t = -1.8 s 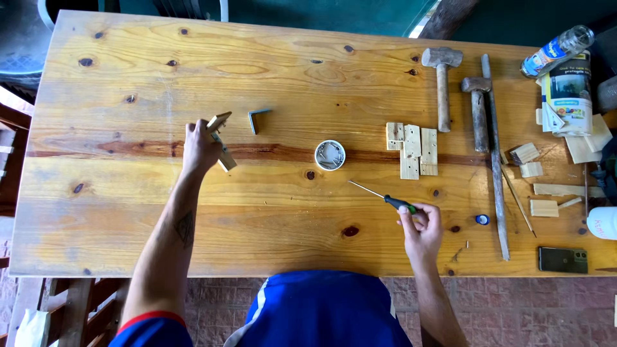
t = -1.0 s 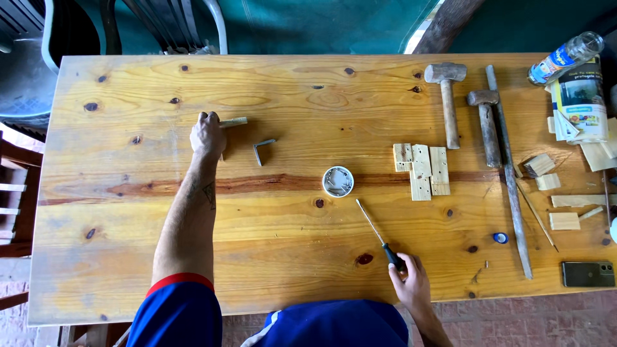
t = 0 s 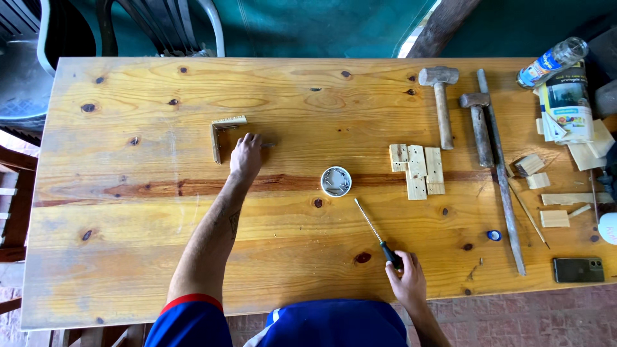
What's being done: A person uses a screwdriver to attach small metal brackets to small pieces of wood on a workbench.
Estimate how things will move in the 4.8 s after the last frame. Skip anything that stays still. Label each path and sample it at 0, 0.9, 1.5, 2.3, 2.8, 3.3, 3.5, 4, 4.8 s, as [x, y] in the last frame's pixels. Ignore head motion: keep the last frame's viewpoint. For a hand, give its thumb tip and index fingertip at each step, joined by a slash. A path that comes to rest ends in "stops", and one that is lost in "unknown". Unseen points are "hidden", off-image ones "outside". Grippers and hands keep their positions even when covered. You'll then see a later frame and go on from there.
screwdriver with black and green handle: [382, 243] [417, 244] stops
small metal angle bracket: [264, 146] [304, 229] [300, 222] [299, 220] [298, 222] [303, 226] [315, 233] [332, 236] [332, 236]
small drilled wooden block: [398, 153] [398, 153] [398, 153] [374, 210] [374, 227] [337, 234] [325, 237] stops
small drilled wooden block: [398, 167] [398, 167] [398, 167] [373, 223] [371, 241] [374, 235] stops
left hand: [255, 147]/[259, 139] [304, 226]/[302, 225] [299, 220]/[295, 217] [299, 217]/[294, 216] [298, 219]/[295, 217] [304, 224]/[302, 219] [315, 228]/[313, 222] [330, 230]/[329, 227] [324, 241]/[327, 234]
right hand: [388, 263]/[394, 254] [417, 262]/[424, 259] [390, 199]/[395, 182] [361, 248]/[363, 230] [380, 240]/[379, 218] [342, 246]/[336, 222] [329, 248]/[327, 224] [345, 240]/[344, 233] [335, 234]/[332, 224]

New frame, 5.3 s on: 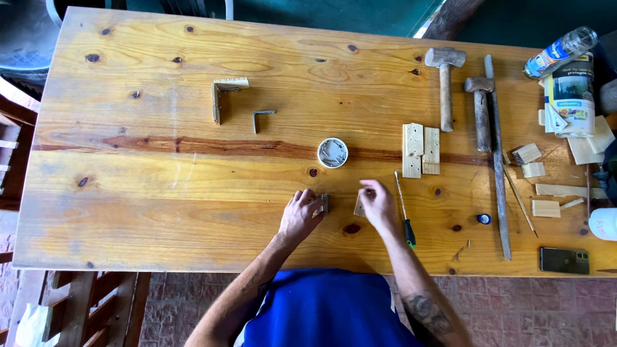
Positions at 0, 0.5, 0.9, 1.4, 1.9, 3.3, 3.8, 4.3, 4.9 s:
small drilled wooden block: [361, 205] [361, 198] [343, 188] [320, 192] [320, 187] [327, 185] stops
left hand: [323, 212]/[322, 205] [323, 212]/[322, 204] [323, 213]/[322, 205] [323, 213]/[322, 204] [312, 191]/[316, 184] [330, 197]/[326, 176] [326, 191]/[322, 176] stops
right hand: [362, 191]/[361, 182] [359, 212]/[370, 188] [346, 188]/[346, 181] [327, 196]/[324, 186] [327, 193]/[331, 185] [337, 188]/[341, 184] [335, 187]/[339, 184] [331, 189]/[337, 182] [331, 191]/[337, 183]

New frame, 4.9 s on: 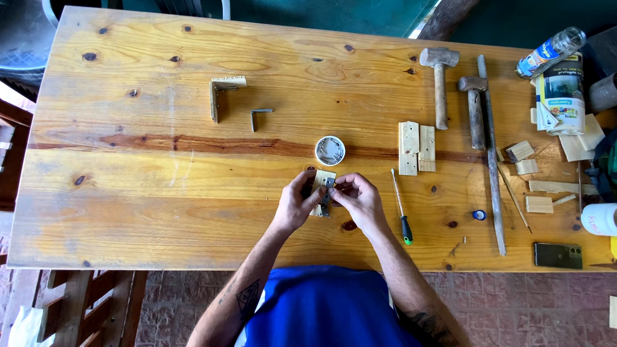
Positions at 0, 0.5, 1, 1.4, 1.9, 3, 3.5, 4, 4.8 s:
small metal angle bracket: [327, 197] [331, 201] [325, 206] stops
small drilled wooden block: [323, 182] [327, 183] [294, 183] [299, 182] stops
left hand: [324, 190]/[320, 177] [324, 187]/[322, 180] [294, 185]/[290, 174] [296, 181]/[291, 167] [313, 208]/[314, 197] [324, 219]/[324, 202] stops
right hand: [330, 190]/[337, 182] [335, 192]/[336, 186] [333, 199]/[334, 195] [327, 201]/[327, 198] [325, 205]/[324, 195] [332, 203]/[329, 195] [337, 158]/[337, 157] [338, 159]/[340, 159] [328, 210]/[329, 205]

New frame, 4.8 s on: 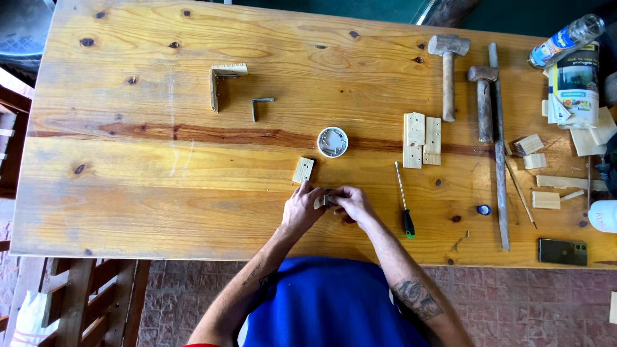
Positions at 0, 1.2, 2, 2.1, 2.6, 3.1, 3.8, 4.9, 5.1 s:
screwdriver with black and green handle: [406, 209] [412, 198] [357, 190] [355, 191] [351, 192] [343, 189] stops
right hand: [330, 201]/[330, 196] [416, 210]/[425, 195] [377, 195]/[366, 178] [377, 195]/[362, 181] [373, 195]/[358, 192] [345, 192]/[347, 174] [348, 193]/[347, 183] [357, 191]/[355, 186] [352, 194]/[360, 186]

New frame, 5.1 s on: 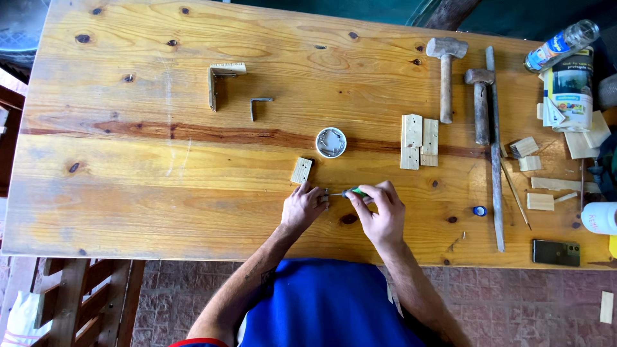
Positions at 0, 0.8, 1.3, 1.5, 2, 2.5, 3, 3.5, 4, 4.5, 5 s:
screwdriver with black and green handle: [343, 194] [342, 191] [343, 188] [346, 187] [343, 188] [344, 190] [345, 187] [343, 191] [344, 194] [345, 197] [329, 189]
right hand: [351, 194]/[361, 186] [353, 193]/[352, 185] [351, 183]/[362, 178] [362, 178]/[361, 176] [352, 185]/[356, 182] [353, 190]/[361, 184] [359, 184]/[362, 182] [353, 189]/[359, 188] [356, 193]/[351, 187] [357, 199]/[348, 195] [352, 187]/[350, 195]

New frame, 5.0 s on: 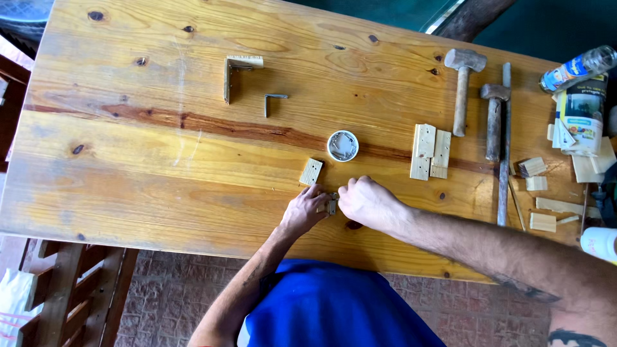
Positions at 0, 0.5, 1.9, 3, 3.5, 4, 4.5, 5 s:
screwdriver with black and green handle: [337, 196] [343, 194] [343, 192] [346, 193] [389, 196] [395, 209] [395, 215] [395, 215]
right hand: [361, 195]/[359, 204] [363, 198]/[368, 203] [357, 191]/[357, 193] [353, 192]/[360, 191] [395, 193]/[394, 202] [394, 212]/[396, 209] [335, 197]/[334, 186] [335, 192]/[333, 190]

